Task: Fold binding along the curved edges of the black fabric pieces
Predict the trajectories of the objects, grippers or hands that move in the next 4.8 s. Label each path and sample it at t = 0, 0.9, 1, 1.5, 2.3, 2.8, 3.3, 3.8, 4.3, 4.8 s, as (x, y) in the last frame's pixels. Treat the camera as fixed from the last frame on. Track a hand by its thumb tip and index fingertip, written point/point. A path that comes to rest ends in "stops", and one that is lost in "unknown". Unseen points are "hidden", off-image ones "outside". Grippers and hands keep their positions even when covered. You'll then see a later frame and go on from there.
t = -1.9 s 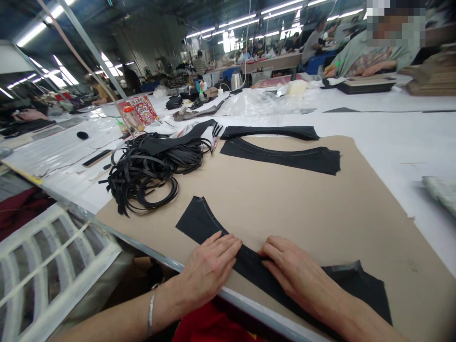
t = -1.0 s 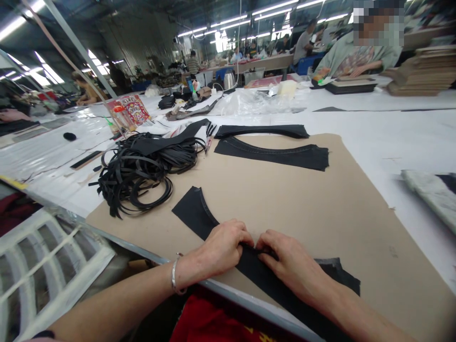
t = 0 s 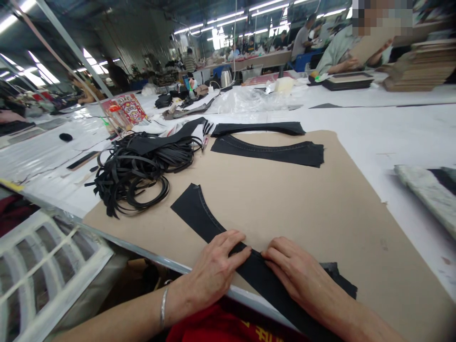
curved black fabric piece with binding: (251, 270) (244, 269) (246, 270) (228, 246) (234, 253) (231, 251) (238, 258) (242, 259) (246, 262) (247, 264)
left hand: (234, 257)/(253, 252) (240, 261)/(253, 257) (243, 258)/(253, 253) (257, 262)/(272, 266) (267, 275)/(283, 271) (273, 272)/(287, 271) (284, 276)/(298, 289) (287, 293)/(304, 284) (289, 296)/(307, 283) (295, 298)/(320, 288)
right hand: (270, 260)/(261, 265) (265, 262)/(261, 266) (264, 264)/(263, 265) (284, 271)/(277, 270) (295, 279)/(295, 290) (306, 284)/(296, 279) (313, 286)/(309, 293) (321, 290)/(319, 303) (335, 297)/(326, 305) (348, 303)/(330, 302)

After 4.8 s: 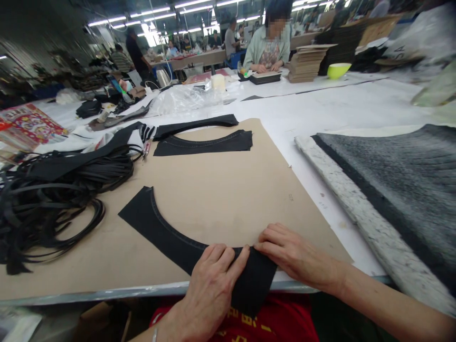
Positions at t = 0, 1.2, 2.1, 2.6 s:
right hand: (264, 251)/(257, 256) (272, 253)/(258, 251) (289, 271)/(258, 248) (273, 266)/(256, 248)

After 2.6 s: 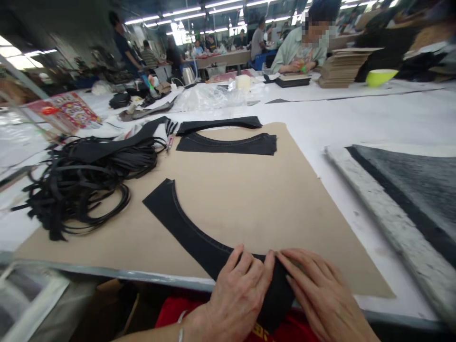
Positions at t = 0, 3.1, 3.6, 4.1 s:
curved black fabric piece with binding: (211, 257) (219, 174) (212, 132) (267, 140)
left hand: (259, 279)/(272, 253) (175, 163)/(174, 160) unknown
right hand: (298, 281)/(280, 259) (263, 174)/(258, 181) (249, 138)/(248, 134) outside

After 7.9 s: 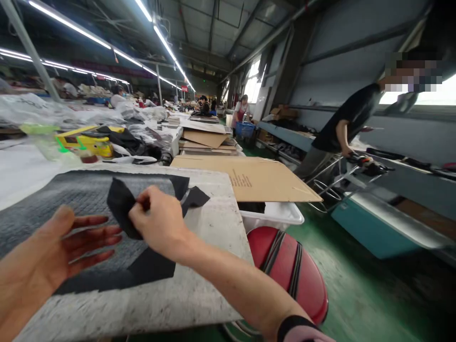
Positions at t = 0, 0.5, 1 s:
curved black fabric piece: (148, 261) outside hidden

